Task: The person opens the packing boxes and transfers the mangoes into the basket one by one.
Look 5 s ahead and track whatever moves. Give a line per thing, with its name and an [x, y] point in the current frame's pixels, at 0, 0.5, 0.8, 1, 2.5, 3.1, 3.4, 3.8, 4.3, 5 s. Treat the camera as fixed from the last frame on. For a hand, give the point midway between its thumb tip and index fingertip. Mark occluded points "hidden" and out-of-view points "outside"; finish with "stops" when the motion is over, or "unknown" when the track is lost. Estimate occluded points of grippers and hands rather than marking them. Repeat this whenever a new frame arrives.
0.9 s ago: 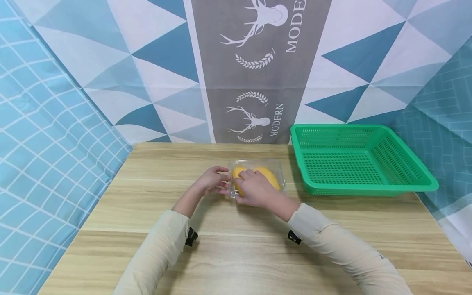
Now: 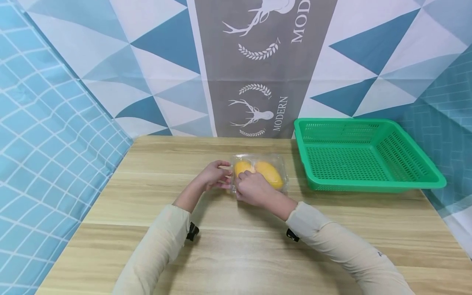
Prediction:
left hand: [227, 170] [227, 169] [227, 169] [227, 170] [220, 167] [220, 167] [219, 166] [218, 162] [216, 155] [218, 149]
right hand: [236, 189] [237, 189] [235, 188] [241, 187] [265, 185] [266, 186] [266, 186] [268, 180] [273, 157] [275, 142]

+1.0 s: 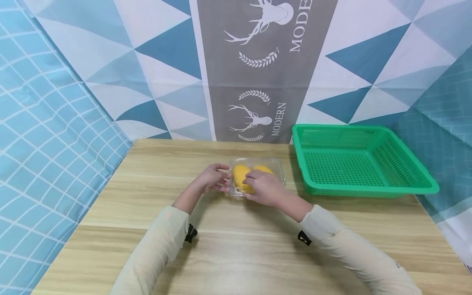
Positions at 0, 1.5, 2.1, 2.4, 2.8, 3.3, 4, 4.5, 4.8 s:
left hand: [226, 173] [219, 171] [220, 170] [218, 169] [217, 165] [216, 159] [217, 152] [218, 150] [219, 148]
right hand: [240, 191] [263, 188] [264, 189] [264, 189] [266, 184] [272, 161] [273, 146] [273, 140] [273, 139]

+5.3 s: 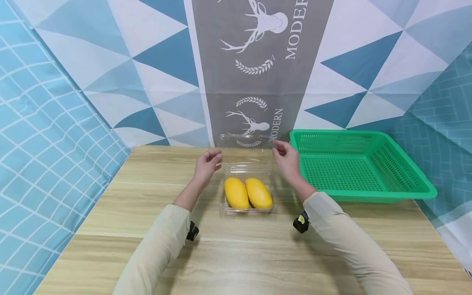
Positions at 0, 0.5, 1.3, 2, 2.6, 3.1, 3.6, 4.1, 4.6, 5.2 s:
left hand: [216, 154] [216, 156] [217, 157] [217, 159] [218, 160] [219, 161] stops
right hand: [271, 145] [269, 149] [269, 152] [269, 153] [268, 156] [268, 159] [268, 159] [268, 160] stops

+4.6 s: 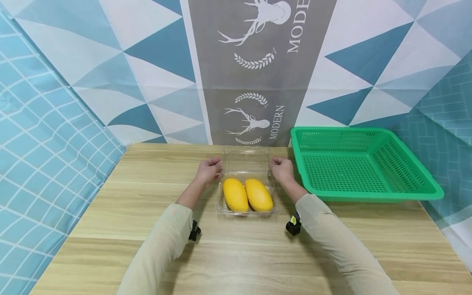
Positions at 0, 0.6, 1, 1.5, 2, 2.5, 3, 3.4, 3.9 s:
left hand: [216, 162] [216, 163] [216, 164] [216, 163] [216, 163] [216, 164] [216, 167] [216, 171] [215, 177]

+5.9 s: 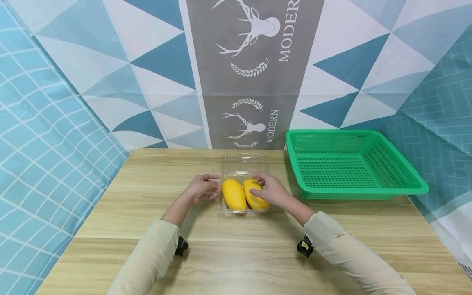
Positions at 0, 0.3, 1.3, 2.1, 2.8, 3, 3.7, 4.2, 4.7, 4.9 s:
yellow mango: [256, 195] [255, 194] [254, 194] [253, 193] [252, 192] [253, 190] [253, 186] [255, 184] [257, 181] [258, 180]

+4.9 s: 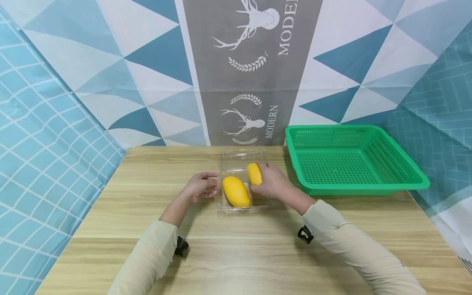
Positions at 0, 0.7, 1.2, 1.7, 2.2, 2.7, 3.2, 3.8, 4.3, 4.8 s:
yellow mango: [258, 178] [263, 174] [266, 172] [270, 170] [274, 166] [277, 163] [280, 160] [285, 158] [290, 156] [294, 154]
right hand: [250, 174] [254, 170] [258, 168] [263, 166] [267, 164] [270, 159] [273, 156] [278, 154] [283, 150] [289, 149]

